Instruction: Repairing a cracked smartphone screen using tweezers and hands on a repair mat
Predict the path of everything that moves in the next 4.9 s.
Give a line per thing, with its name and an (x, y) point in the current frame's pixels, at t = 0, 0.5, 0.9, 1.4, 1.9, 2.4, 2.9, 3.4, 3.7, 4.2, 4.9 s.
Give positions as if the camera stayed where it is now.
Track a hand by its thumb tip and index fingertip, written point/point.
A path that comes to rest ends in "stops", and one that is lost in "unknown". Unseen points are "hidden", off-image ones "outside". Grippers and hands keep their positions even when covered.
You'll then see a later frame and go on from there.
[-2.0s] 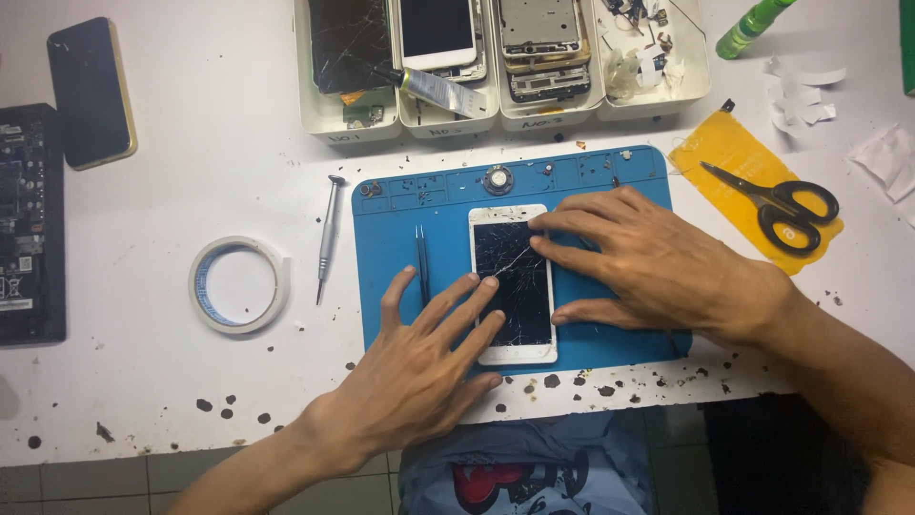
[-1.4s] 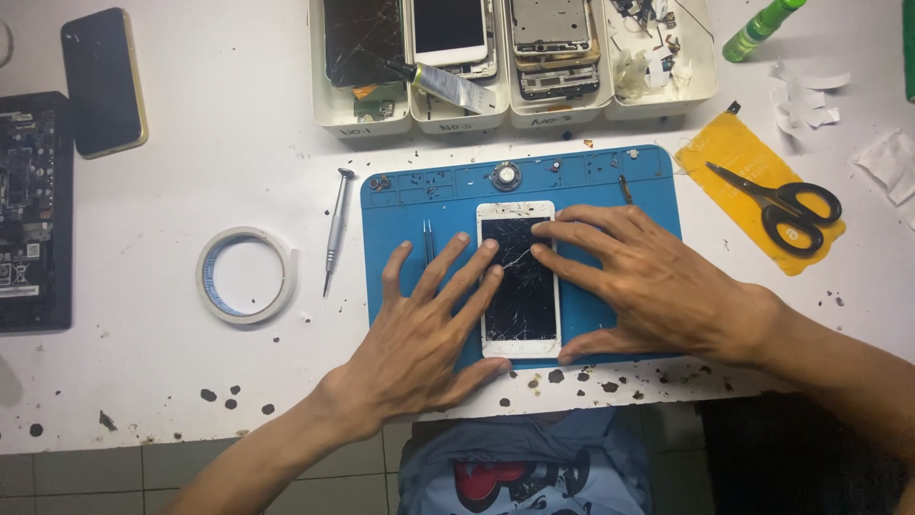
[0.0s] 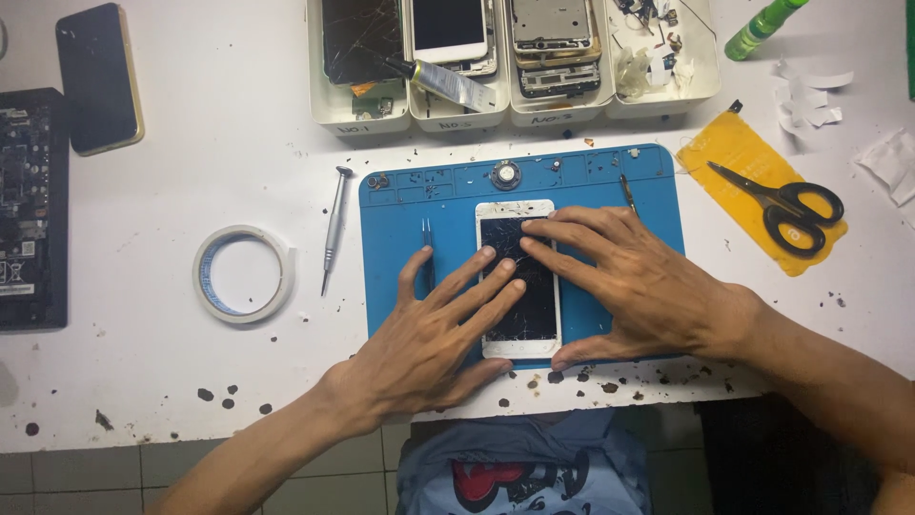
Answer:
thin white adhesive strip: (519, 259) (519, 258) (515, 269) (517, 266) (520, 266) (516, 267) (512, 269) (511, 276) stops
left hand: (511, 365)/(522, 287) (511, 363)/(520, 285) (512, 364)/(525, 304) (509, 363)/(488, 273) (510, 362)/(492, 277) (510, 361)/(497, 272) (509, 361)/(503, 271) (509, 362)/(501, 275) (509, 363)/(509, 293) (509, 365)/(504, 295) (511, 365)/(489, 298)
right hand: (557, 371)/(520, 250) (554, 370)/(518, 257) (554, 370)/(516, 262) (568, 359)/(536, 232) (563, 352)/(544, 239) (555, 339)/(531, 249) (547, 348)/(519, 263) (549, 348)/(518, 278) (542, 343)/(514, 264) (543, 341)/(515, 269) (551, 333)/(531, 271)

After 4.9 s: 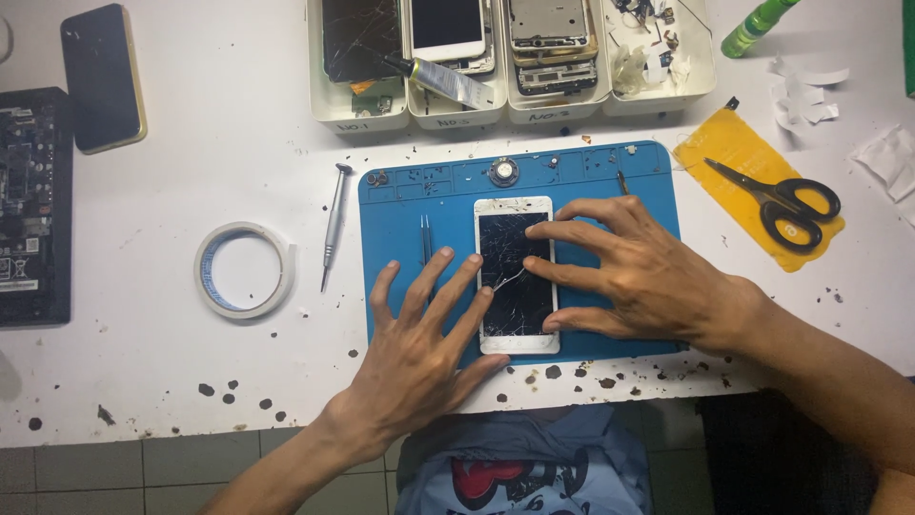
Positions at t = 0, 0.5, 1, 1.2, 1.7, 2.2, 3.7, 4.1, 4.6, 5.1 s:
left hand: (509, 360)/(487, 294) (511, 355)/(489, 322) (509, 354)/(498, 324) (509, 354)/(501, 329) (507, 352)/(500, 332) (509, 355)/(483, 321) (496, 288)/(496, 285) (488, 280)/(485, 281) (491, 270)/(498, 270) (493, 268)/(499, 267)
right hand: (548, 329)/(529, 267) (547, 336)/(528, 277) (547, 335)/(530, 278) (538, 300)/(519, 265) (525, 268)/(537, 276) (525, 284)/(545, 281) (527, 309)/(509, 273) (551, 282)/(517, 263) (552, 268)/(539, 258) (562, 274)/(548, 266)

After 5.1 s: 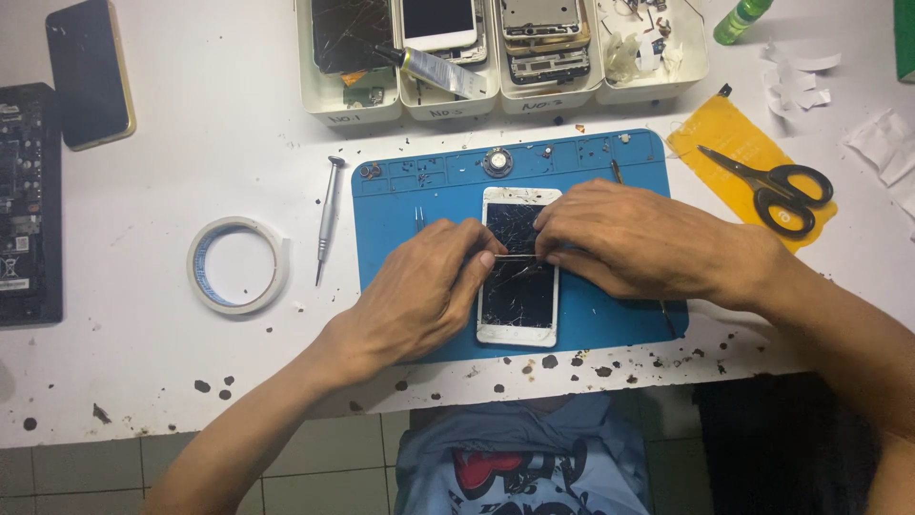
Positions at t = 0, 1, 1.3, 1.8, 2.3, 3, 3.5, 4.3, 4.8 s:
thin white adhesive strip: (516, 256) (539, 259) (543, 264) (539, 265) (539, 265) (539, 265) (533, 265) stops
left hand: (487, 259)/(492, 258) (509, 247)/(523, 240) (533, 246)/(550, 237) (499, 360)/(527, 209) (505, 360)/(526, 201) (505, 359)/(510, 199) (506, 358)/(506, 199) (506, 359)/(506, 202) (532, 354)/(517, 258)
right hand: (555, 264)/(542, 256) (552, 247)/(535, 236) (556, 248)/(544, 231) (679, 141)/(697, 116) (693, 133)/(704, 114) (573, 247)/(541, 220) (566, 247)/(554, 246) (568, 273)/(564, 262) (680, 170)/(693, 134)

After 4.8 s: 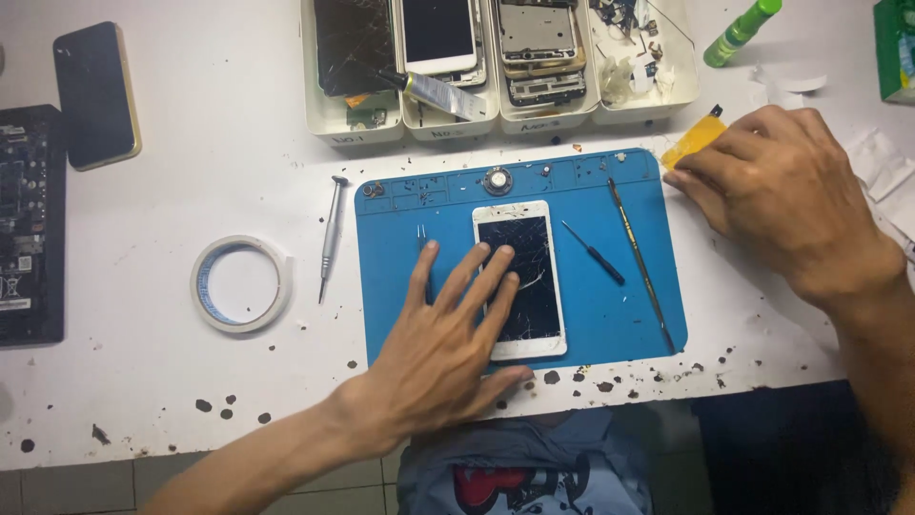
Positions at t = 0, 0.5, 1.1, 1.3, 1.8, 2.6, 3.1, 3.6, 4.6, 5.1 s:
thin white adhesive strip: (530, 282) (523, 287) (516, 300) (518, 301) (518, 304) (540, 310) (540, 281) hidden hidden hidden
left hand: (534, 371)/(518, 276) (526, 357)/(516, 302) (526, 356)/(509, 299) (527, 358)/(514, 309) (527, 358)/(515, 319) (517, 343)/(508, 297) (522, 358)/(509, 321) (521, 360)/(499, 307) (519, 358)/(499, 312) (516, 360)/(517, 326)
right hand: (674, 189)/(686, 154) (550, 331)/(523, 267) (532, 355)/(526, 310) (544, 335)/(523, 302) (539, 287)/(543, 291) (556, 312)/(569, 317) (702, 167)/(703, 156) (720, 150)/(746, 139) (538, 361)/(512, 319) (555, 349)/(521, 288)

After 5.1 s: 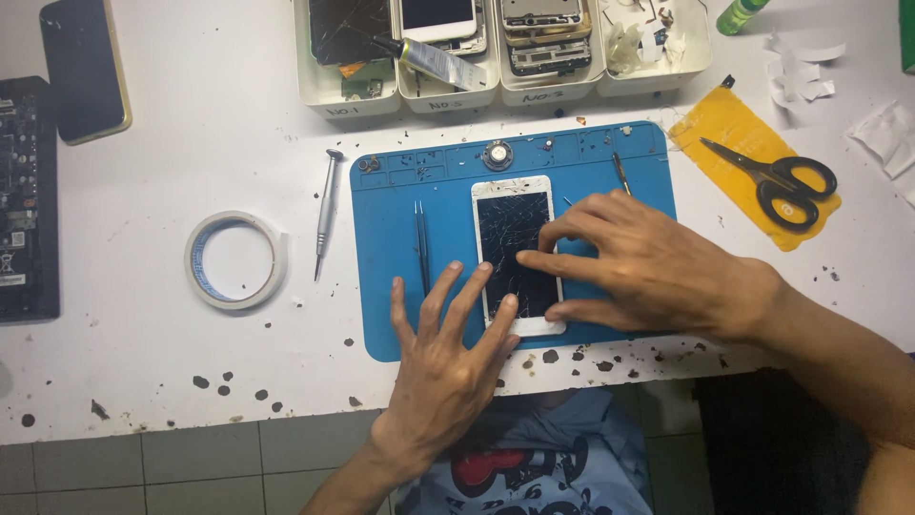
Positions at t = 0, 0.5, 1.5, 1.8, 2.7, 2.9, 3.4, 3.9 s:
left hand: (515, 338)/(516, 303) (516, 336)/(503, 293) (518, 338)/(524, 293) (520, 338)/(523, 271) (521, 339)/(539, 281) (521, 339)/(528, 260) (522, 339)/(543, 288) (524, 339)/(547, 275)
right hand: (554, 327)/(520, 265) (553, 353)/(520, 303) (572, 346)/(527, 258) (571, 335)/(541, 267) (566, 335)/(540, 244) (567, 335)/(545, 263) (566, 337)/(536, 261) (567, 332)/(540, 233)

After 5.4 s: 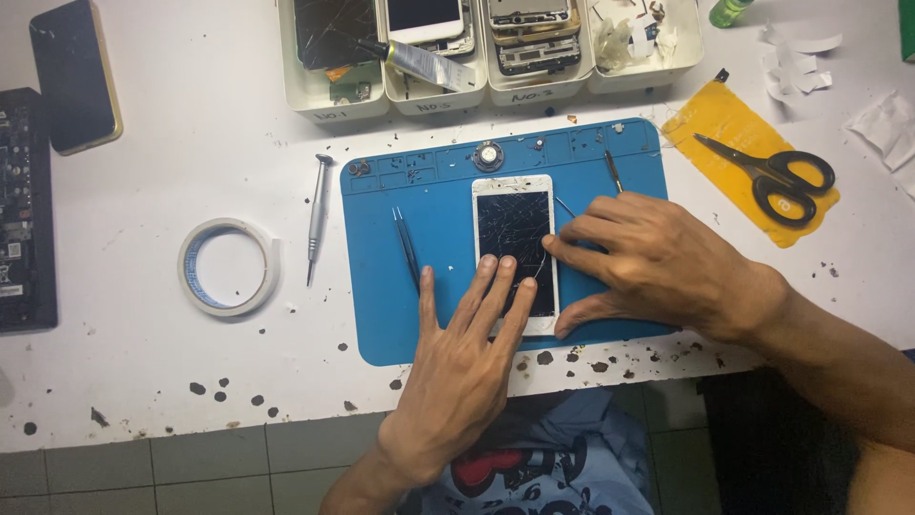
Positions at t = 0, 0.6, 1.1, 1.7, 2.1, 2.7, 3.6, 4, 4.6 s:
thin white adhesive strip: (540, 267) (531, 268) (530, 262) (517, 271) (518, 270) (515, 273) (511, 274) stops
left hand: (501, 340)/(532, 282) (515, 328)/(521, 280) (522, 322)/(518, 274) (518, 327)/(490, 264) stops
right hand: (556, 336)/(552, 239) (559, 329)/(535, 240) (564, 342)/(533, 215) (556, 331)/(535, 228) (555, 327)/(546, 254) (556, 325)/(540, 260) (548, 327)/(537, 272) (546, 327)/(529, 261) (548, 327)/(520, 263)

